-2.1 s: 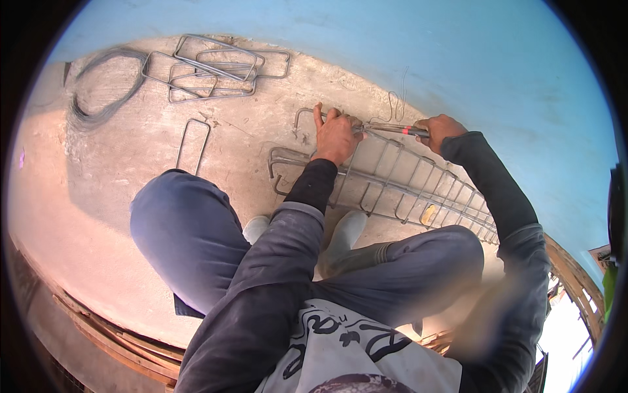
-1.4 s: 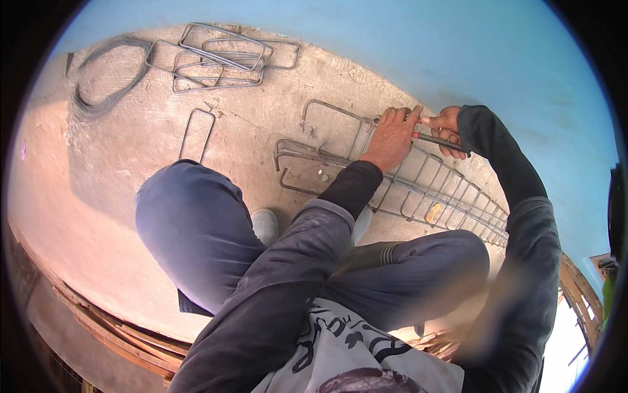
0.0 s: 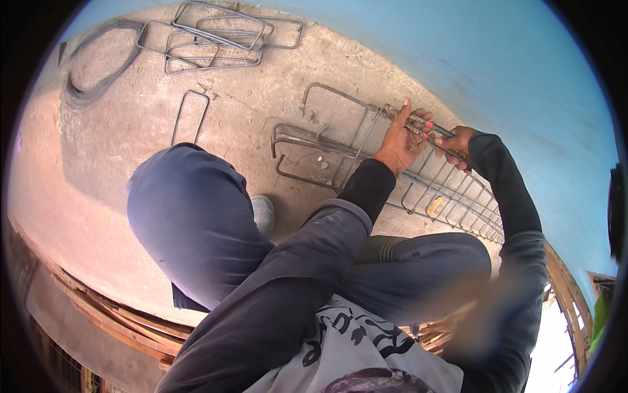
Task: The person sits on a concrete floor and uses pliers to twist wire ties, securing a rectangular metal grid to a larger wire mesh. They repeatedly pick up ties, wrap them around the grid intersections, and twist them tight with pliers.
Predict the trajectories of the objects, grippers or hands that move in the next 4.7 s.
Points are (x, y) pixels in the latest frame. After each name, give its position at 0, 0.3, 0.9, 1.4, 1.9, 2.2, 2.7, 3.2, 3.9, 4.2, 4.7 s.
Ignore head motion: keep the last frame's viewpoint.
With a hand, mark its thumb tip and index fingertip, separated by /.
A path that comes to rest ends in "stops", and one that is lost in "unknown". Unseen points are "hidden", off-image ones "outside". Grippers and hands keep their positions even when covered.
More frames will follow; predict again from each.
long pliers with red-banded black handles: (422, 127) (425, 122) (425, 128) (422, 114) (428, 119) (424, 110) (426, 114) (427, 118) (426, 121) (429, 121) (430, 134)
left hand: (404, 99)/(423, 114) (394, 95)/(411, 105) (404, 93)/(417, 99) (395, 89)/(410, 98) (398, 95)/(419, 98) (396, 91)/(408, 93) (391, 90)/(413, 96) (391, 96)/(413, 105) (395, 107)/(414, 112) (403, 105)/(422, 122) (407, 107)/(411, 140)
right hand: (435, 142)/(444, 156) (441, 145)/(448, 130) (436, 139)/(449, 154) (446, 143)/(452, 115) (441, 130)/(460, 145) (455, 116)/(446, 97) (444, 126)/(457, 128) (453, 134)/(462, 123) (446, 135)/(450, 119) (462, 142)/(455, 115) (441, 148)/(438, 142)

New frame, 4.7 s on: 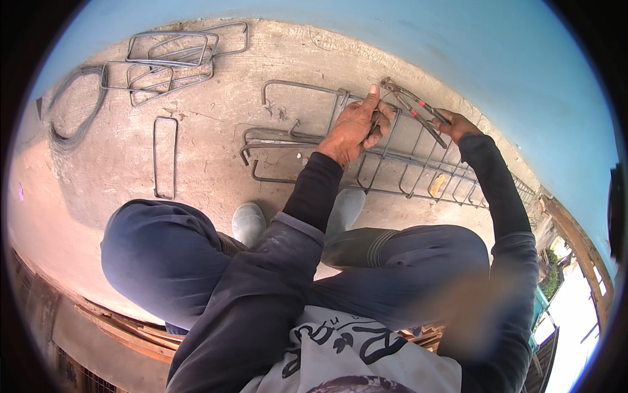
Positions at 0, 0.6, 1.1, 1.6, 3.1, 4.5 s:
thin length of tie wire: hidden (419, 137) (404, 281) outside (490, 356) (422, 388)
left hand: (375, 84)/(388, 119) (409, 133)/(415, 149) (403, 293)/(410, 286) outside outside unknown
right hand: (431, 121)/(427, 116) (431, 128)/(421, 116) (417, 260)/(406, 249) outside (491, 360)/(489, 351) outside/(418, 384)

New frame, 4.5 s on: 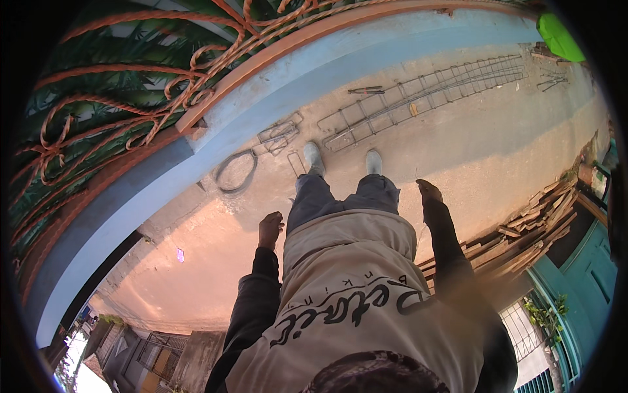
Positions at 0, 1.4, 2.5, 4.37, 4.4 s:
thin length of tie wire: (419, 181) (373, 186) (374, 173) (335, 165) (335, 166)
left hand: (279, 215)/(281, 213) (349, 167)/(352, 168) (316, 164)/(318, 168) (331, 139)/(326, 115) (331, 139)/(326, 115)
right hand: (419, 186)/(417, 181) (384, 195)/(378, 193) (374, 175)/(370, 172) (336, 166)/(332, 164) (336, 166)/(332, 163)

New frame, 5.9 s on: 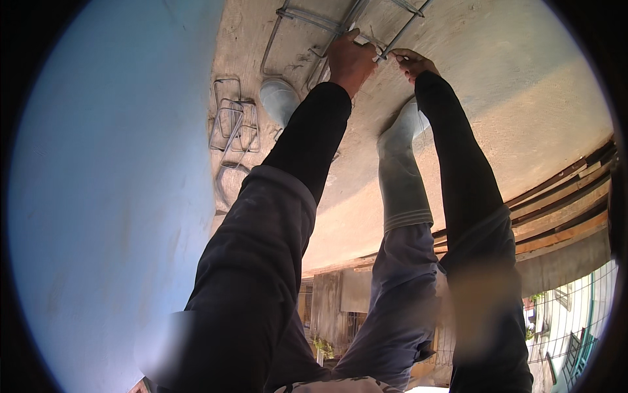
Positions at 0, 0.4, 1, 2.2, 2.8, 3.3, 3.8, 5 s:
thin length of tie wire: (394, 56) (403, 68) (387, 66) (393, 65) (381, 64) (387, 68) (397, 80) (411, 65)
left hand: (373, 46)/(373, 43) (396, 79)/(401, 72) (371, 79)/(374, 67) (373, 73)/(376, 64) (372, 63)/(368, 60) (389, 71)/(390, 65) (390, 65)/(388, 64) outside
right hand: (395, 61)/(388, 54) (396, 60)/(391, 55) (386, 64)/(390, 55) (394, 67)/(396, 64) (387, 70)/(385, 67) (388, 74)/(385, 63) (391, 89)/(390, 94) (418, 66)/(418, 51)

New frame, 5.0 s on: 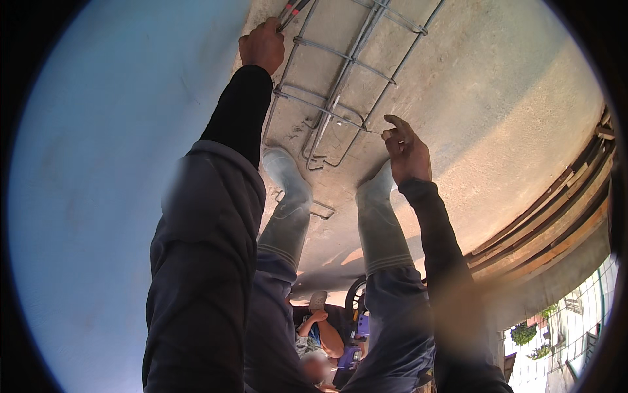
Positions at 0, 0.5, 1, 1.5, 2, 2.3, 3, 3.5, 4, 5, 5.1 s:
long pliers with red-banded black handles: (292, 10) (274, 118) (363, 199) (358, 203) (394, 173) (400, 134) (394, 142) (397, 139) (406, 140) (397, 164) (396, 163)
thin length of tie wire: (383, 135) (394, 145) (405, 154) (405, 154) (405, 154) hidden hidden hidden hidden (408, 207) (422, 150)
left hand: (286, 33)/(278, 25) (268, 138)/(273, 137) (333, 156)/(348, 113) (347, 97)/(384, 79) (342, 125)/(361, 104) (340, 125)/(357, 111) (339, 128)/(355, 114) (341, 126)/(357, 114) (344, 125)/(358, 112) (378, 134)/(384, 143) (381, 124)/(391, 133)
right hand: (389, 135)/(389, 120) (314, 132)/(273, 101) (351, 212)/(355, 195) (351, 218)/(352, 196) (398, 192)/(403, 163) (409, 145)/(406, 133) (401, 152)/(397, 137) (405, 155)/(403, 135) (411, 150)/(402, 127) (395, 159)/(392, 172) (396, 162)/(394, 171)

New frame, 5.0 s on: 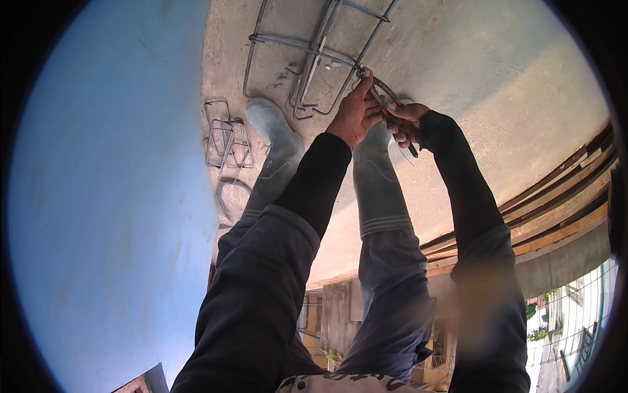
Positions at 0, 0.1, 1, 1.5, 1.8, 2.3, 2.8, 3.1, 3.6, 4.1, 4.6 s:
long pliers with red-banded black handles: (391, 108) (391, 107) (398, 103) (405, 99) (401, 101) (404, 109) (379, 133) (366, 134) (384, 68) stops
thin length of tie wire: (404, 155) (419, 90) hidden hidden hidden hidden hidden hidden (332, 145) (307, 131) (327, 53)
left hand: (369, 76)/(378, 87) (373, 65)/(385, 76) (392, 72)/(385, 74) (377, 59)/(385, 69) (385, 68)/(386, 77) (387, 74)/(385, 77) (353, 83)/(370, 98) (321, 108)/(330, 112) (319, 105)/(329, 107) (306, 107)/(312, 116) (293, 49)/(291, 45)
right hand: (389, 104)/(388, 118) (391, 107)/(390, 118) (393, 121)/(401, 128) (416, 117)/(421, 108) (402, 128)/(407, 134) (406, 125)/(413, 108) (373, 151)/(376, 151) (364, 149)/(360, 144) (335, 116)/(334, 118) (323, 138)/(321, 133) (352, 52)/(348, 47)

